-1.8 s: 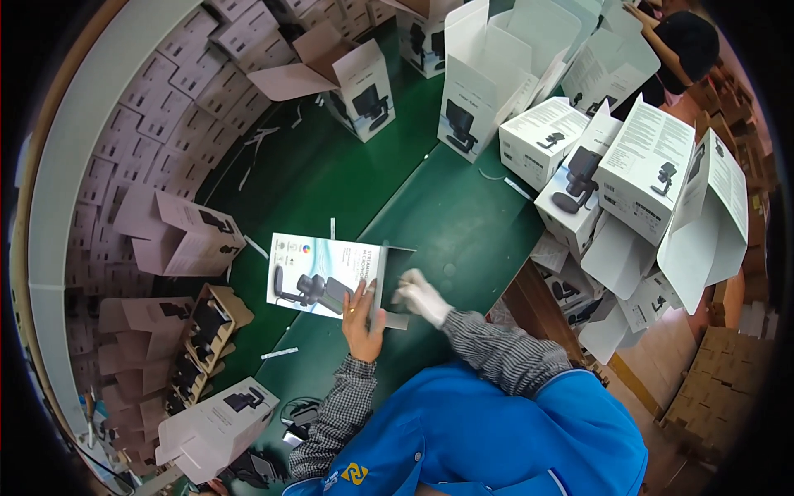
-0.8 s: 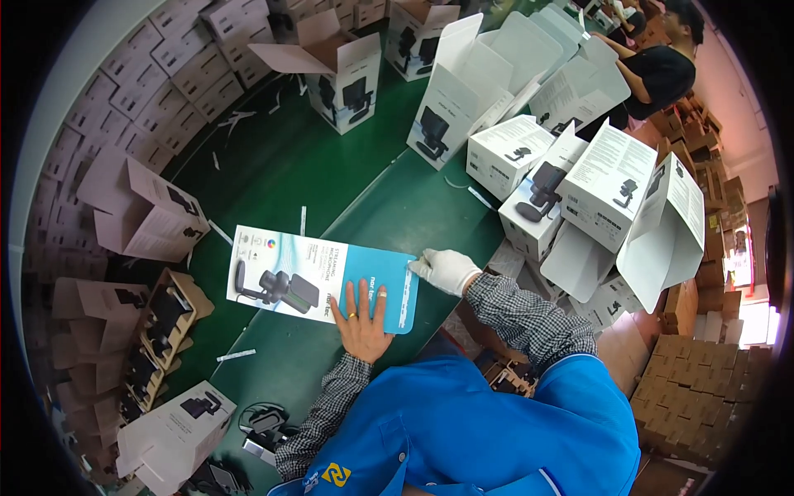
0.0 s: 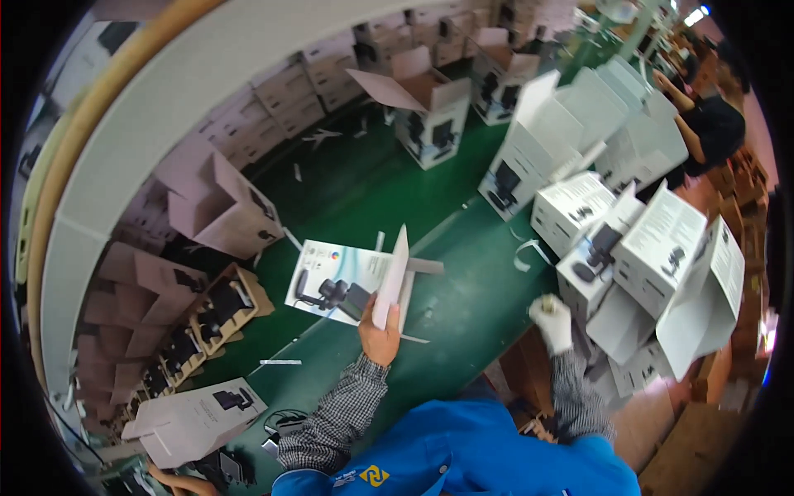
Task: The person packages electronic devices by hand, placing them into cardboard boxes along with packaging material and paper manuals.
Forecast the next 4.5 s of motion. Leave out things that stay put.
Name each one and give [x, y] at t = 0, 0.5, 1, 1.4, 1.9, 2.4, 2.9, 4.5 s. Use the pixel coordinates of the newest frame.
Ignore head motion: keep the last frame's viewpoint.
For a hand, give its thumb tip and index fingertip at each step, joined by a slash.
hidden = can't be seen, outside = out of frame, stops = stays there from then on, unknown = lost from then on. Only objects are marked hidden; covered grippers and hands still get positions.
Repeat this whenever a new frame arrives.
white and teal microphone box: [351, 283] [373, 164] [440, 127] stops
white and teal microphone box: [226, 211] [226, 211] [226, 211] [226, 211] [226, 211] [272, 219] [352, 275] [390, 283]
cardboard tray with black microphone: [230, 304] [230, 304] [230, 304] [233, 313] [348, 299] [460, 294] [495, 315] hidden
left hand: [397, 304]/[380, 285] [339, 158]/[339, 161] [356, 315]/[334, 296] [344, 414]/[336, 406] [270, 307]/[263, 295] [249, 256]/[204, 262] [363, 302]/[351, 283] [439, 349]/[439, 324]
right hand: [535, 310]/[537, 307] [502, 341]/[499, 345] [373, 314]/[377, 313] [269, 301]/[284, 285] [411, 314]/[417, 298] [501, 312]/[505, 307] [519, 346]/[524, 334] [468, 315]/[462, 317]

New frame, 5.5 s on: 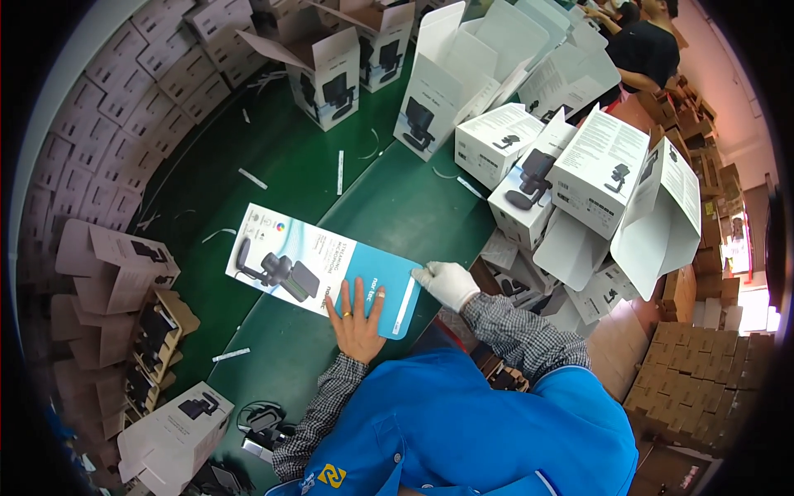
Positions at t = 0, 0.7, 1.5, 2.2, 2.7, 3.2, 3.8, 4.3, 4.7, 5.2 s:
white and teal microphone box: [298, 260] [307, 259] [273, 226] [317, 110] stops
white and teal microphone box: [122, 267] [122, 267] [122, 267] [122, 267] [122, 267] [122, 267] [154, 307] [236, 304] [279, 291] [270, 298]
cardboard tray with black microphone: [159, 327] [159, 327] [159, 327] [159, 327] [159, 327] [201, 327] [347, 290] [399, 285] [415, 291] [383, 291]
white adhesive backing strip: [404, 304] [409, 304] [410, 224] stops
left hand: [386, 314]/[381, 289] [388, 313]/[380, 289] [291, 228]/[278, 216] [266, 169]/[255, 160] [348, 390]/[343, 384] [261, 391]/[258, 384] [158, 336]/[137, 353] [279, 329]/[261, 311] [323, 305]/[301, 290] [323, 325]/[307, 304]
right hand: [420, 279]/[431, 287] [425, 277]/[443, 274] [466, 274]/[470, 271] [420, 297]/[422, 297] [206, 313]/[221, 299] [248, 290]/[243, 279] [411, 280]/[409, 265] [453, 296]/[456, 277] [458, 306]/[459, 286] [428, 302]/[429, 283]

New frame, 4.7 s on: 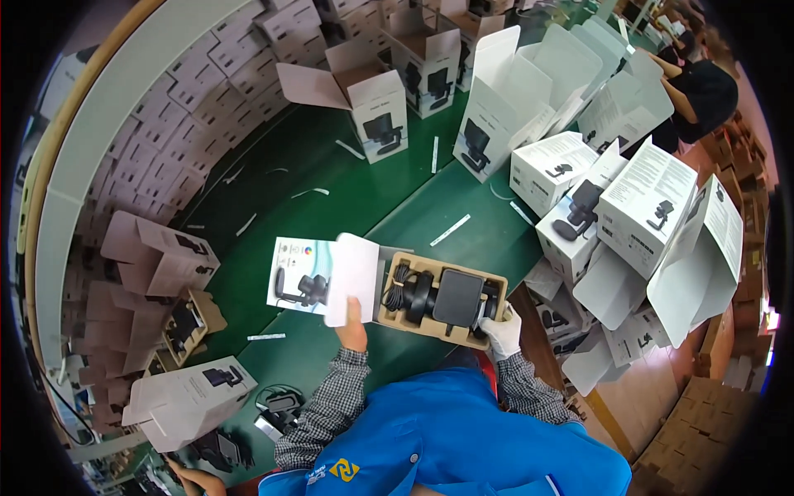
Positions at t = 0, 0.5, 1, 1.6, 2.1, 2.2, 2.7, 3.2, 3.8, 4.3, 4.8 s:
white and teal microphone box: [318, 275] [309, 280] [294, 286] [312, 287] [310, 291] [305, 292] [308, 292] [309, 291] [283, 277] [299, 164] [345, 163]
cardboard tray with black microphone: [442, 299] [413, 294] [388, 294] [377, 295] hidden hidden hidden hidden hidden hidden hidden
white adhesive backing strip: hidden hidden hidden hidden [394, 307] [400, 307] [413, 306] [406, 322] hidden hidden hidden
left hand: [356, 296]/[339, 279] [352, 315]/[342, 294] [330, 314]/[323, 299] [351, 321]/[344, 307] [374, 326]/[361, 303] [384, 328]/[373, 304] [400, 328]/[381, 304] [402, 329]/[385, 305] [292, 260]/[300, 261] [274, 172]/[288, 183] [367, 341]/[370, 337]
right hand: [483, 323]/[488, 305] [455, 315]/[460, 298] [435, 315]/[439, 297] [397, 305]/[398, 289] [408, 300]/[408, 296] [423, 297]/[422, 294] [426, 278]/[439, 274] [412, 302]/[427, 308] [477, 311]/[478, 306] [463, 323]/[465, 325] [429, 327]/[433, 334]

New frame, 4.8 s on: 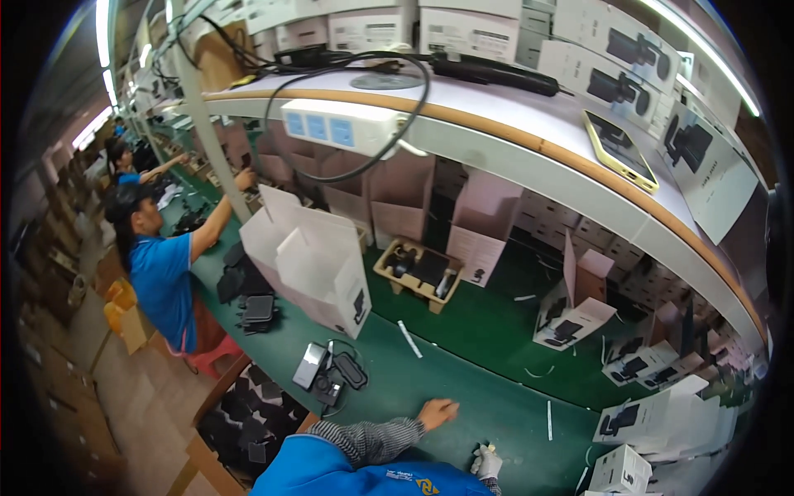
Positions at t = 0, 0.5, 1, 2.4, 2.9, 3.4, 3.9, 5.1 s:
left hand: [456, 406]/[455, 407] [429, 414]/[430, 422] [431, 417]/[432, 425] [428, 411]/[425, 406] [438, 433]/[432, 423] [439, 432]/[433, 420] [441, 435]/[436, 421] [449, 323]/[450, 323]
right hand: [484, 446]/[479, 452] [486, 446]/[481, 452] [485, 443]/[480, 447] [461, 443]/[463, 450] [467, 456]/[470, 463] [467, 454]/[470, 461] [467, 456]/[469, 463] [477, 436]/[476, 445]

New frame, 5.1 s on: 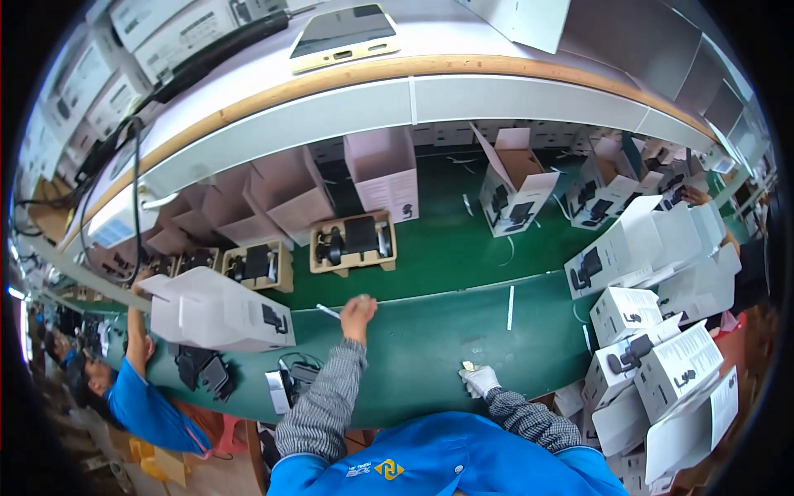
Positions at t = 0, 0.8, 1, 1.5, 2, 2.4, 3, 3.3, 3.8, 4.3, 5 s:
white and teal microphone box: [385, 176] [385, 176] [385, 176] [385, 176] [401, 190] [436, 237] [462, 271] [462, 276] [466, 276] [460, 288] [466, 292]
cardboard tray with black microphone: [352, 242] [386, 269] [424, 292] [435, 299] [487, 333] [496, 341] [529, 350] [521, 344] [504, 330] hidden hidden
white adhesive backing strip: hidden hidden hidden hidden hidden [464, 278] hidden hidden hidden hidden [514, 357]
left hand: [365, 302]/[367, 299] [407, 299]/[405, 299] [443, 325]/[439, 321] [413, 253]/[411, 243] [385, 227]/[373, 222] [434, 269]/[431, 250] [480, 298]/[469, 287] [476, 311]/[467, 295] [481, 319]/[471, 305] [471, 341]/[466, 323] [499, 365]/[505, 343]
right hand: [464, 375]/[468, 382] [469, 336]/[470, 341] [466, 308]/[473, 309] [472, 316]/[474, 309] [516, 356]/[521, 345] [524, 365]/[529, 355] [550, 379]/[556, 370] [544, 372]/[550, 361] [522, 352]/[527, 342] [492, 327]/[486, 322] [539, 349]/[542, 351]

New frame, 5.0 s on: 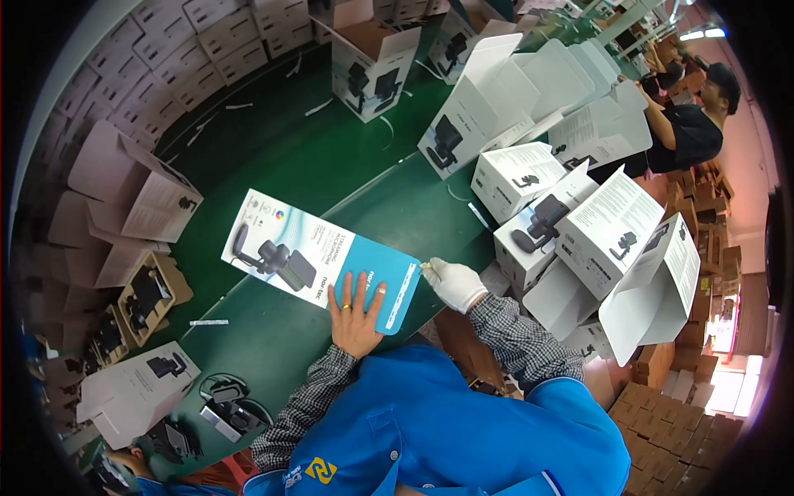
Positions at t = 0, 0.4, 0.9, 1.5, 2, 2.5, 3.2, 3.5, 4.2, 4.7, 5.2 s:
white and teal microphone box: [298, 250] [292, 250] [286, 250] [318, 105] [348, 97] stops
white and teal microphone box: [145, 195] [145, 195] [145, 195] [145, 195] [145, 195] [145, 195] [145, 195] [145, 195] [145, 195] [173, 194] [263, 216]
cardboard tray with black microphone: [149, 295] [149, 295] [149, 295] [149, 295] [149, 295] [183, 290] [255, 296] [299, 301] [302, 302] [371, 283] [398, 268]
white adhesive backing strip: [401, 296] [395, 300] [406, 282] [418, 264] [418, 264] hidden hidden hidden hidden hidden hidden
left hand: [387, 312]/[380, 285] [384, 312]/[379, 286] [348, 292]/[338, 266] [257, 114]/[264, 114] [253, 291]/[252, 284] [269, 354]/[268, 348] [236, 327]/[214, 315] [295, 311]/[268, 290] [239, 249]/[208, 223] [188, 254]/[143, 269] [269, 242]/[255, 224]
right hand: [429, 272]/[436, 269] [408, 272]/[423, 280] [483, 240]/[490, 240] [438, 290]/[439, 288] [356, 293]/[361, 291] [193, 290]/[205, 276] [295, 295]/[284, 279] [351, 309]/[341, 290] [340, 291]/[339, 278] [413, 294]/[417, 276] [445, 296]/[453, 278]

